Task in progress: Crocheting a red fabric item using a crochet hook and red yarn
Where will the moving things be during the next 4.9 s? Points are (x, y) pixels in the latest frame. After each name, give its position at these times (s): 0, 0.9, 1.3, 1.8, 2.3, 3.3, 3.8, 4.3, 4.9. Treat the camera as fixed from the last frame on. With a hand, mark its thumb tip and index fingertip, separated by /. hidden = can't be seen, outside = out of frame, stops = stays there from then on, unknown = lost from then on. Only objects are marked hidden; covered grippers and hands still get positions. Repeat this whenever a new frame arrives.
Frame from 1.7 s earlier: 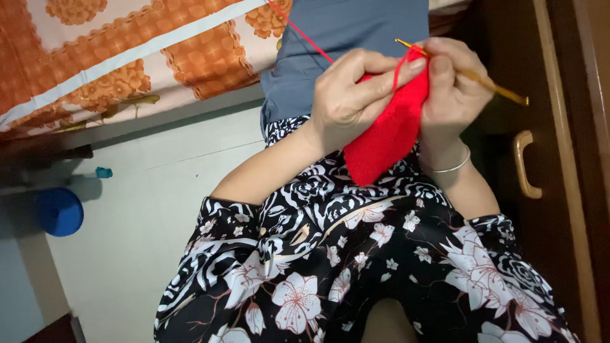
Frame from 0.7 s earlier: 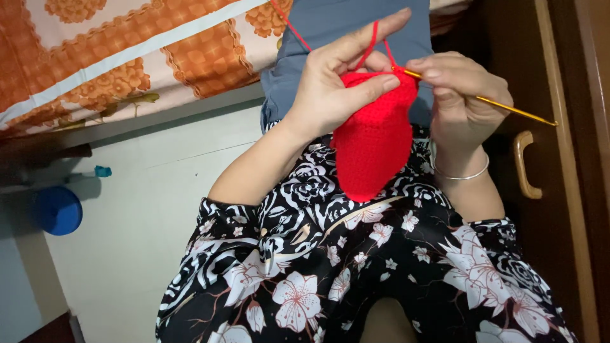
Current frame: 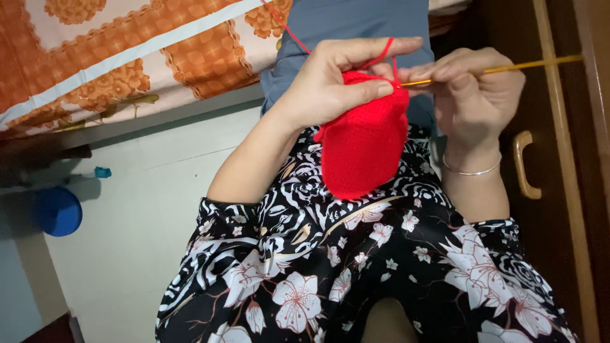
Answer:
red crocheted piece: (364, 136) (384, 131) (379, 133) (379, 131) (381, 127) (375, 125) (390, 130) (389, 128) (400, 130)
gold crochet hook: (488, 71) (467, 69) (464, 64) (485, 58) (491, 85) (488, 85) (472, 74) (476, 79) (462, 62)
red yarn strand: (290, 32) (298, 31) (287, 32) (287, 32) (287, 33) (292, 27) (295, 28) (310, 33) (310, 29)
left hand: (387, 94)/(411, 44) (387, 93)/(417, 34) (379, 95)/(402, 46) (378, 93)/(403, 50) (379, 84)/(405, 42) (378, 73)/(399, 50) (385, 78)/(406, 44) (402, 68)/(419, 39) (400, 73)/(400, 25)
right hand: (454, 74)/(447, 77) (439, 70)/(428, 72) (447, 75)/(427, 74) (462, 70)/(443, 74) (433, 78)/(429, 79) (460, 80)/(449, 78) (439, 70)/(432, 67) (440, 62)/(439, 52) (458, 61)/(438, 49)

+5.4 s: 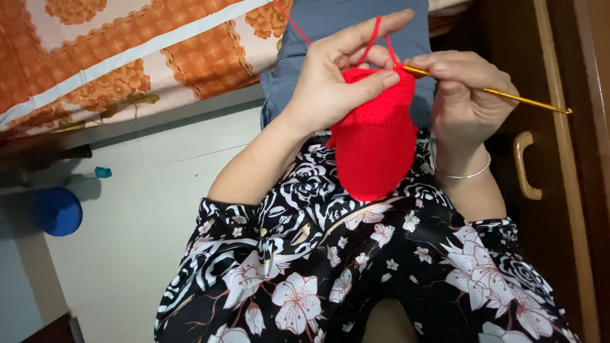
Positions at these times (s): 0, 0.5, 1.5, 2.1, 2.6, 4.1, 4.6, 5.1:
red crocheted piece: (374, 135) (360, 136) (383, 132) (378, 134) (377, 132) (374, 124) (384, 130) (383, 127)
gold crochet hook: (484, 90) (493, 87) (457, 68) (464, 57) (482, 58) (486, 84) (466, 82) (452, 99)
red yarn strand: (295, 26) (293, 27) (285, 34) (287, 31) (285, 32) (293, 28) (300, 34) (299, 32)
left hand: (391, 84)/(400, 19) (385, 91)/(413, 48) (375, 94)/(402, 44) (373, 89)/(397, 40) (375, 85)/(398, 41) (374, 71)/(395, 49) (385, 80)/(406, 42) (397, 68)/(407, 26)
right hand: (443, 80)/(436, 69) (453, 85)/(445, 84) (428, 70)/(418, 71) (454, 64)/(436, 69) (456, 66)/(439, 74) (461, 78)/(450, 77) (430, 73)/(428, 65) (419, 75)/(427, 72)

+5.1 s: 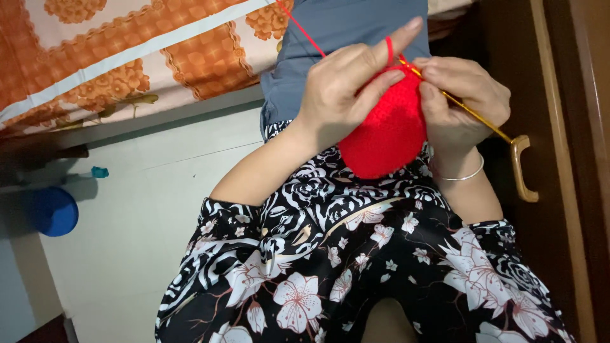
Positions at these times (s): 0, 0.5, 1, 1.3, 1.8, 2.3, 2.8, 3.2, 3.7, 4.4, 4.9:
red crocheted piece: (386, 129) (396, 129) (375, 134) (369, 137) (371, 137) (376, 129) (375, 119) (378, 121) (376, 123) (376, 129) (377, 138)
gold crochet hook: (456, 101) (442, 60) (479, 97) (489, 101) (483, 59) (458, 70) (444, 49) (447, 52) (450, 56) (450, 59) (458, 81)
red yarn strand: (303, 32) (314, 30) (300, 27) (300, 29) (305, 29) (293, 23) (289, 27) (284, 27) (284, 28) (287, 28) (296, 32)
left hand: (401, 70)/(411, 28) (401, 70)/(406, 33) (398, 84)/(403, 19) (394, 90)/(410, 30) (396, 94)/(422, 52) (379, 65)/(401, 34) (367, 59)/(378, 29) (367, 62)/(376, 35) (371, 63)/(388, 36) (372, 67)/(391, 43) (385, 80)/(406, 53)
right hand: (422, 77)/(430, 74) (450, 65)/(444, 43) (427, 88)/(430, 78) (439, 90)/(441, 89) (467, 68)/(462, 60) (404, 103)/(395, 67) (412, 92)/(431, 76) (420, 84)/(402, 72) (416, 88)/(408, 73) (469, 96)/(427, 78) (415, 85)/(417, 73)

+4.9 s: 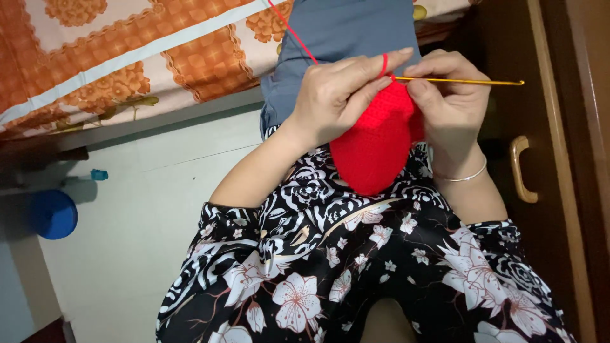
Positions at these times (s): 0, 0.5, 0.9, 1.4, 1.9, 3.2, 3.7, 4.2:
red crocheted piece: (376, 138) (378, 144) (384, 140) (382, 135) (383, 131) (380, 124) (383, 138) (375, 121)
gold crochet hook: (456, 81) (455, 89) (459, 79) (461, 65) (479, 61) (451, 116) (442, 117) (474, 110)
left hand: (383, 81)/(403, 55) (381, 99)/(407, 60) (375, 94)/(389, 51) (380, 94)/(394, 31) (381, 87)/(389, 33) (385, 74)/(393, 18) (396, 82)/(403, 27) (378, 76)/(396, 45)
right hand: (413, 86)/(415, 74) (415, 91)/(423, 86) (426, 84)/(433, 79) (428, 70)/(436, 66) (438, 71)/(445, 61) (404, 81)/(415, 87) (411, 86)/(412, 87) (433, 98)/(434, 96)

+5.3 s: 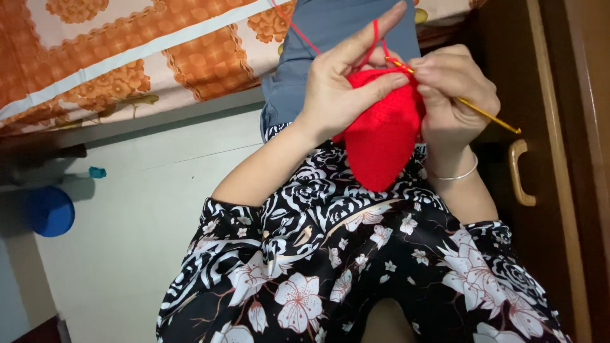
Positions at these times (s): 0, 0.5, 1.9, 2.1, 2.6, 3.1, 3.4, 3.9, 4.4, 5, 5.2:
red crocheted piece: (381, 130) (367, 132) (385, 134) (383, 134) (382, 132) (385, 122) (387, 116) (395, 137) (376, 126) (388, 130) (387, 130)
gold crochet hook: (456, 96) (473, 109) (470, 65) (474, 61) (488, 66) (485, 95) (461, 106) (457, 116) (479, 106) (465, 98) (461, 98)
red yarn strand: (299, 33) (296, 28) (292, 35) (290, 33) (288, 37) (289, 36) (290, 37) (312, 34) (289, 35) (297, 40) (296, 40)
left hand: (400, 85)/(395, 15) (392, 89)/(408, 28) (386, 92)/(407, 41) (385, 87)/(406, 45) (381, 87)/(405, 45) (381, 80)/(403, 37) (384, 79)/(404, 38) (405, 89)/(413, 40) (384, 75)/(405, 51) (395, 80)/(412, 45) (392, 83)/(403, 43)
right hand: (412, 82)/(415, 74) (428, 86)/(432, 92) (447, 69)/(435, 66) (454, 68)/(442, 68) (456, 73)/(447, 72) (427, 81)/(425, 77) (407, 81)/(408, 80) (427, 86)/(427, 81) (451, 98)/(444, 94) (428, 82)/(428, 71) (415, 77)/(421, 70)

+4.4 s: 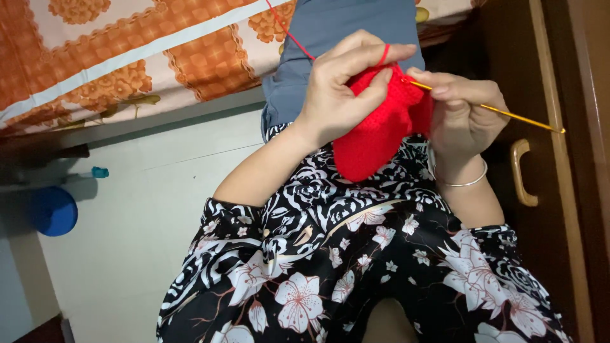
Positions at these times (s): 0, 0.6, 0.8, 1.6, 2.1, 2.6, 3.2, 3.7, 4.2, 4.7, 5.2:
red crocheted piece: (377, 126) (389, 130) (388, 130) (394, 135) (374, 134) (367, 133) (378, 131) (386, 130) (383, 134) (385, 128) (388, 127)
gold crochet hook: (481, 106) (467, 97) (462, 97) (471, 84) (496, 96) (489, 114) (462, 70) (472, 64) (486, 60) (505, 79) (455, 122)
red yarn strand: (290, 35) (297, 40) (296, 39) (301, 32) (297, 30) (291, 31) (300, 33) (295, 32) stops
left hand: (385, 74)/(407, 50) (396, 79)/(413, 45) (394, 82)/(404, 42) (409, 87)/(407, 16) (395, 91)/(411, 30) (392, 95)/(419, 40) (401, 88)/(424, 33) (391, 95)/(414, 31) (387, 92)/(405, 43) (384, 85)/(402, 37) (398, 82)/(403, 26)
right hand: (452, 97)/(445, 94) (429, 81)/(430, 70) (417, 77)/(422, 69) (445, 79)/(437, 66) (449, 89)/(441, 87) (438, 101)/(436, 100) (452, 74)/(442, 68) (448, 64)/(436, 64) (467, 70)/(453, 72) (449, 76)/(450, 75) (417, 87)/(414, 80)

